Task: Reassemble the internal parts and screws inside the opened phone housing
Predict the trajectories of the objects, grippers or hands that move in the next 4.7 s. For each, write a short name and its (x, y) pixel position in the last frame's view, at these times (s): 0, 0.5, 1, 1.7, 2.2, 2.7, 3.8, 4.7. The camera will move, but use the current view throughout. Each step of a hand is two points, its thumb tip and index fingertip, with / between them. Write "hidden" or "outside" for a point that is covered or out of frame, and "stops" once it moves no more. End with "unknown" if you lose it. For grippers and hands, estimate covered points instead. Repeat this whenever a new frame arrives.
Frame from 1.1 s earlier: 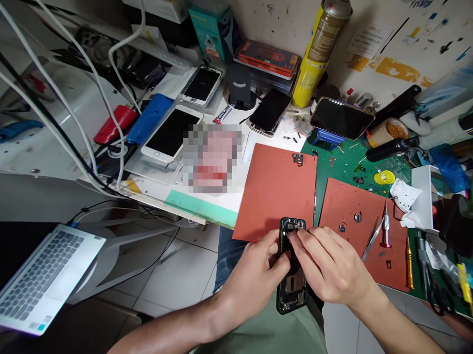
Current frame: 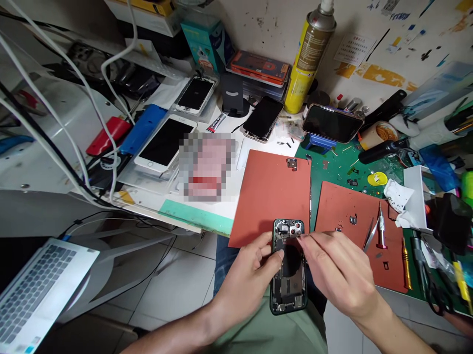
opened phone housing: (288, 266) (287, 260) (292, 261) (291, 253) (292, 251) (292, 251) (292, 244) (300, 245)
phone logic board: hidden hidden (284, 243) (279, 245) (280, 245) (279, 241) (279, 234) (288, 230)
left hand: (292, 250)/(296, 240) (284, 247)/(287, 233) (289, 250)/(291, 237) (287, 241)/(290, 227) (291, 244)/(292, 228) (290, 239)/(293, 226) (289, 238)/(292, 222) (296, 238)/(293, 231)
right hand: (310, 252)/(300, 241) (298, 269)/(302, 255) (298, 245)/(301, 235) (291, 253)/(300, 232) (290, 253)/(302, 230) (289, 253)/(301, 231) (290, 263)/(298, 241) (299, 260)/(305, 244)

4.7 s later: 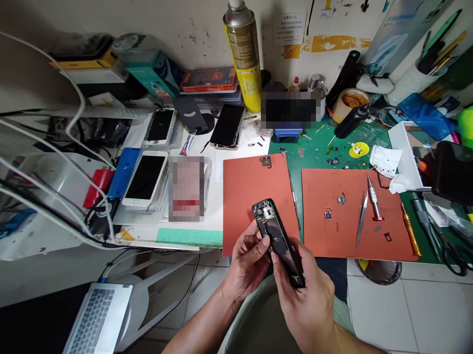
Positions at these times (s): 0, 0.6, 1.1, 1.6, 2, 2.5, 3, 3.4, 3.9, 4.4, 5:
opened phone housing: (279, 243) (280, 245) (283, 241) (286, 249) (284, 250) (281, 247) (283, 247) (284, 248) (279, 250) (279, 248) (273, 224)
phone logic board: (265, 231) (265, 233) (268, 234) (272, 245) (271, 245) (268, 244) (270, 243) (271, 244) (266, 244) (265, 244) (268, 233)
left hand: (272, 237)/(273, 229) (272, 237)/(274, 232) (273, 238)/(277, 231) (271, 236)/(275, 249) (272, 236)/(274, 247) (271, 232)/(273, 242) (270, 233)/(272, 240) (271, 231)/(279, 226) (266, 225)/(274, 228) (265, 225)/(273, 222) (262, 230)/(267, 229)
right hand: (280, 257)/(283, 240) (280, 258)/(285, 243) (278, 255)/(288, 239) (279, 258)/(286, 240) (277, 258)/(284, 239) (275, 254)/(282, 238) (276, 254)/(283, 239) (277, 258)/(293, 242) (289, 263)/(296, 239) (293, 259)/(299, 237) (278, 244)/(276, 239)

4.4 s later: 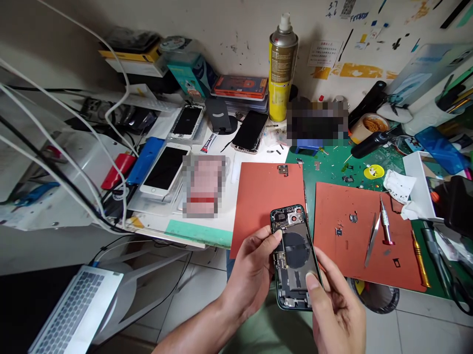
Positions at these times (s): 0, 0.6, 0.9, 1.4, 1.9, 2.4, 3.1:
opened phone housing: (294, 258) (289, 232) (289, 233) (289, 230) (290, 233) stops
phone logic board: (280, 251) (282, 241) stops
left hand: (286, 232)/(292, 231) (279, 237)/(281, 236) (279, 235)/(282, 240) (274, 235)/(280, 233) (273, 235)/(280, 237) (273, 228)/(275, 245) (268, 231)/(274, 243)
right hand: (309, 271)/(311, 249) (293, 253)/(289, 248) (294, 253)/(290, 251) (287, 255)/(285, 250) (291, 255)/(287, 251) (287, 256)/(285, 254) (290, 259)/(286, 253)

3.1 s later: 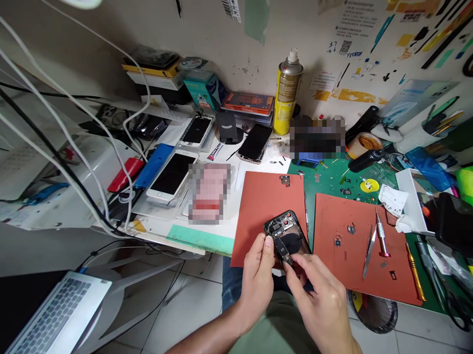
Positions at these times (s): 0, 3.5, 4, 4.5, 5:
opened phone housing: (288, 243) (270, 226) stops
phone logic board: (282, 250) (297, 221) stops
gold precision screwdriver: (415, 271) hidden (389, 208) (377, 208) (293, 214)
left hand: (271, 238)/(276, 251) (252, 226)/(256, 228) unknown

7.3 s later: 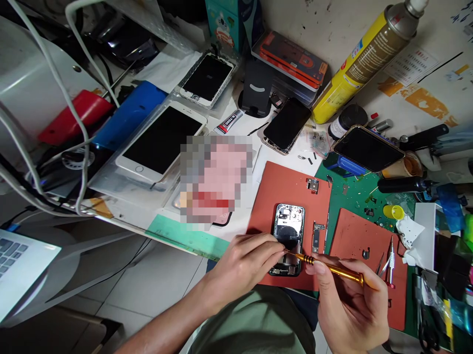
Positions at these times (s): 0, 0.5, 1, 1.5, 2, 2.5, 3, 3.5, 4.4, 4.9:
gold precision screwdriver: (330, 269) (328, 263) (325, 255) (345, 249) (323, 226) (319, 224) (314, 222) (310, 227) stops
left hand: (280, 251)/(285, 253) (280, 253)/(289, 253) (282, 254)/(288, 253) (282, 257)/(286, 250) (287, 254)/(289, 242) (287, 255)/(287, 242) (285, 256)/(287, 242) (280, 253)/(284, 246) (281, 253)/(285, 242) (281, 253)/(286, 241)
right hand: (316, 269)/(344, 265) (316, 263)/(337, 257) (318, 255)/(334, 244) (328, 249)/(360, 239) (312, 228)/(323, 214) (313, 222)/(319, 209) (306, 218)/(307, 212) (303, 219)/(294, 216) stops

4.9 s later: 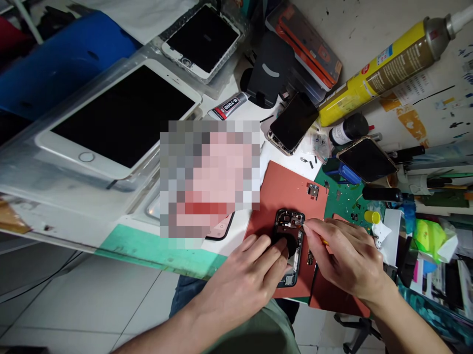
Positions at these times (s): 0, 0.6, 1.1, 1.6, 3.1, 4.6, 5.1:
gold precision screwdriver: (324, 241) (321, 240) (319, 236) (322, 240) (320, 235) (392, 283) (388, 279)
left hand: (282, 264)/(287, 251) (287, 263)/(287, 238) (288, 258)/(290, 231) (288, 256)/(290, 232) (272, 257)/(281, 243) unknown
right hand: (313, 233)/(305, 229) (315, 235)/(304, 231) (312, 233)/(304, 230) (312, 233)/(304, 230) (311, 228)/(306, 231) (397, 299)/(388, 287) (380, 287)/(378, 279)

